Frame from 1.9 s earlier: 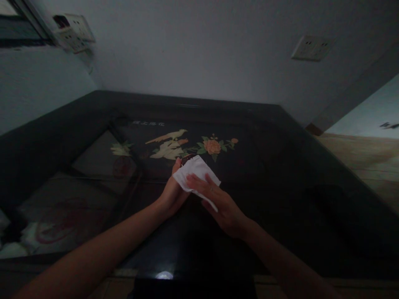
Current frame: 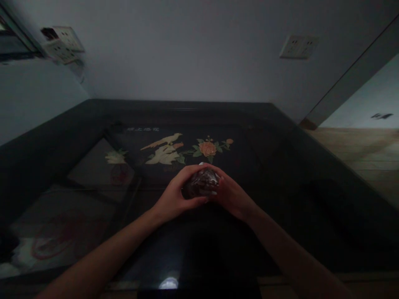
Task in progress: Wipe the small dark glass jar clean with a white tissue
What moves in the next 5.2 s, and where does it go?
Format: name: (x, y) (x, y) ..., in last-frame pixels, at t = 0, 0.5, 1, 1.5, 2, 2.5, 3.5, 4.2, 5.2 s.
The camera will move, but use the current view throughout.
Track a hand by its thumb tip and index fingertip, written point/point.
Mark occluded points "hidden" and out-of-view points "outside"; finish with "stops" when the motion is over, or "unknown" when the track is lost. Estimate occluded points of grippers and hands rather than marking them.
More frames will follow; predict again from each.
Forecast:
small dark glass jar: (202, 184) (209, 186) (231, 160) (229, 161) (229, 161) (229, 160) (213, 173) (207, 177) (214, 187)
white tissue: (201, 164) (201, 164) (201, 164) (217, 188) (211, 183) (217, 178) (198, 163) (198, 174) (209, 187)
left hand: (207, 198)/(208, 167) (205, 201)/(211, 171) (195, 174)/(193, 168) (205, 178)/(199, 173) (192, 178)/(197, 163) (195, 186)/(215, 180) (193, 166)/(188, 163) (188, 169)/(194, 163) (198, 186)/(211, 172)
right hand: (219, 178)/(204, 166) (215, 183)/(204, 168) (247, 150)/(231, 153) (243, 154)/(233, 155) (243, 154)/(232, 155) (243, 154)/(232, 155) (221, 172)/(214, 169) (211, 183)/(208, 171) (203, 194)/(204, 174)

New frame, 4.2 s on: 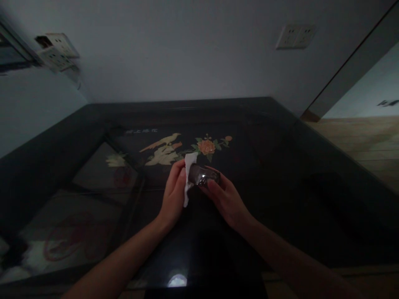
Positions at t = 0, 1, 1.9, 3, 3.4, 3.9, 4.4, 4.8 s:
small dark glass jar: (204, 176) (210, 186) (211, 186) (203, 182) (202, 176) stops
white tissue: (188, 174) (196, 186) (192, 184) (180, 183) (182, 184) (184, 185) (183, 183) (182, 182)
left hand: (184, 169)/(191, 163) (194, 186)/(206, 171) (195, 190)/(203, 169) (179, 181)/(190, 162) (182, 177)/(188, 160) (184, 178)/(189, 162) (183, 179)/(187, 164) (180, 175)/(189, 162)
right hand: (207, 182)/(206, 170) (199, 193)/(201, 174) (200, 192)/(202, 172) (190, 206)/(205, 167) (193, 199)/(207, 163) (196, 196)/(211, 161) (194, 199)/(207, 164) (194, 199)/(208, 163)

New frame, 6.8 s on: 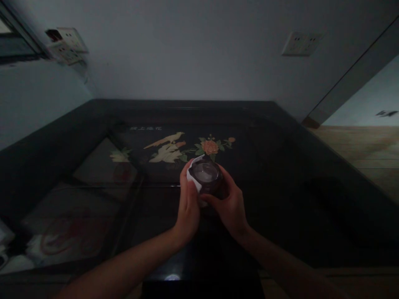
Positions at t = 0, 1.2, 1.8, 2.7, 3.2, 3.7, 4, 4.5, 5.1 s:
small dark glass jar: (205, 176) (208, 176) (205, 179) (214, 169) (203, 178) (206, 176) (194, 189) (203, 180) (204, 172)
white tissue: (193, 179) (194, 176) (191, 166) (198, 178) (192, 180) (194, 180) (190, 172) (195, 175) (191, 178)
left hand: (188, 177)/(191, 161) (188, 171)/(198, 158) (187, 166)/(196, 159) (194, 164)/(201, 159) (185, 167)/(197, 158) (187, 167)/(198, 162) (196, 162)/(206, 164) (194, 165)/(201, 165) (187, 167)/(196, 163)
right hand: (198, 192)/(211, 166) (202, 196)/(214, 165) (199, 195)/(215, 163) (208, 189)/(226, 153) (197, 198)/(209, 165) (200, 194)/(213, 162) (192, 212)/(202, 171) (199, 201)/(210, 167) (202, 190)/(215, 163)

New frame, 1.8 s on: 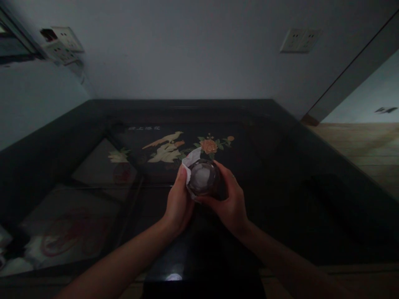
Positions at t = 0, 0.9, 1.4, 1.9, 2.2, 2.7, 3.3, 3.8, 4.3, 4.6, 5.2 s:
small dark glass jar: (203, 179) (212, 168) (200, 178) (203, 175) (192, 189) (201, 180) (201, 171) (202, 176) stops
white tissue: (189, 165) (195, 177) (189, 179) (191, 180) (187, 172) (193, 174) (189, 177) (194, 183) (192, 174) (194, 176) (192, 178)
left hand: (184, 166)/(193, 159) (191, 163)/(199, 159) (183, 166)/(194, 158) (185, 167)/(195, 161) (194, 162)/(204, 163) (192, 164)/(199, 164) (185, 167)/(194, 162) (188, 175)/(188, 162) (188, 164)/(194, 159) (190, 168)/(195, 158) (188, 169)/(194, 163)
right hand: (196, 194)/(213, 162) (206, 189)/(223, 152) (195, 197)/(207, 164) (198, 193)/(211, 161) (190, 211)/(200, 170) (196, 201)/(207, 166) (200, 190)/(212, 162) (195, 192)/(210, 160) (197, 197)/(211, 159) (197, 198)/(210, 162) (198, 194)/(210, 161)

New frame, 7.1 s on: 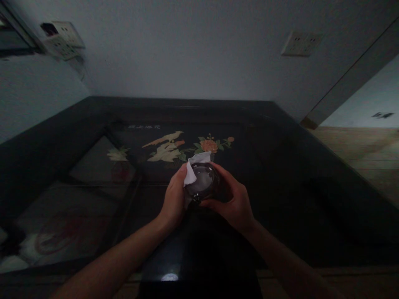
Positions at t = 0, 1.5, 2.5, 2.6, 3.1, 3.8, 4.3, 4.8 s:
small dark glass jar: (202, 181) (204, 174) (209, 170) (205, 173) (203, 176) (204, 175) (200, 179) (209, 170)
white tissue: (191, 171) (191, 175) (200, 182) (195, 178) (192, 172) (192, 172) (192, 171) (188, 179)
left hand: (186, 165)/(194, 165) (191, 167)/(201, 163) (194, 177)/(192, 160) (189, 173)/(191, 159) (191, 164)/(197, 160) (189, 165)/(197, 160) (194, 164)/(202, 160) (192, 160)/(200, 156)
right hand: (197, 203)/(209, 163) (203, 192)/(215, 157) (206, 185)/(219, 158) (202, 190)/(215, 160) (199, 196)/(212, 162) (202, 193)/(212, 161) (202, 199)/(209, 165) (212, 190)/(220, 156)

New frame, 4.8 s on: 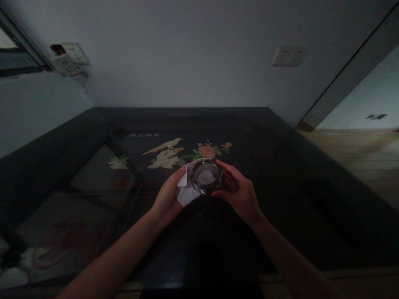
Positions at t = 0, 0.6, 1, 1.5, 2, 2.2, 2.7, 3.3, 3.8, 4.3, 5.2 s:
small dark glass jar: (206, 176) (212, 175) (202, 180) (194, 189) (196, 189) (196, 186) (194, 189) (194, 192) (203, 181) (196, 191) (202, 183)
white tissue: (186, 185) (192, 188) (187, 184) (184, 181) (186, 181) (189, 179) (187, 178) (191, 177) (194, 184) (189, 177) (193, 187)
left hand: (190, 167)/(197, 163) (198, 170)/(205, 163) (190, 171)/(197, 170) (183, 166)/(198, 167) (189, 169)/(200, 167) (185, 169)/(194, 166) (185, 167)/(192, 169) (190, 171)/(196, 172) (188, 175)/(193, 168) (189, 172)/(195, 171) (188, 179)/(192, 170)
right hand: (209, 195)/(216, 162) (217, 194)/(221, 159) (204, 198)/(211, 165) (196, 212)/(200, 174) (197, 209)/(204, 172) (198, 204)/(205, 170) (195, 211)/(202, 174) (198, 213)/(203, 174) (203, 198)/(209, 167) (200, 210)/(201, 173) (194, 198)/(209, 167)

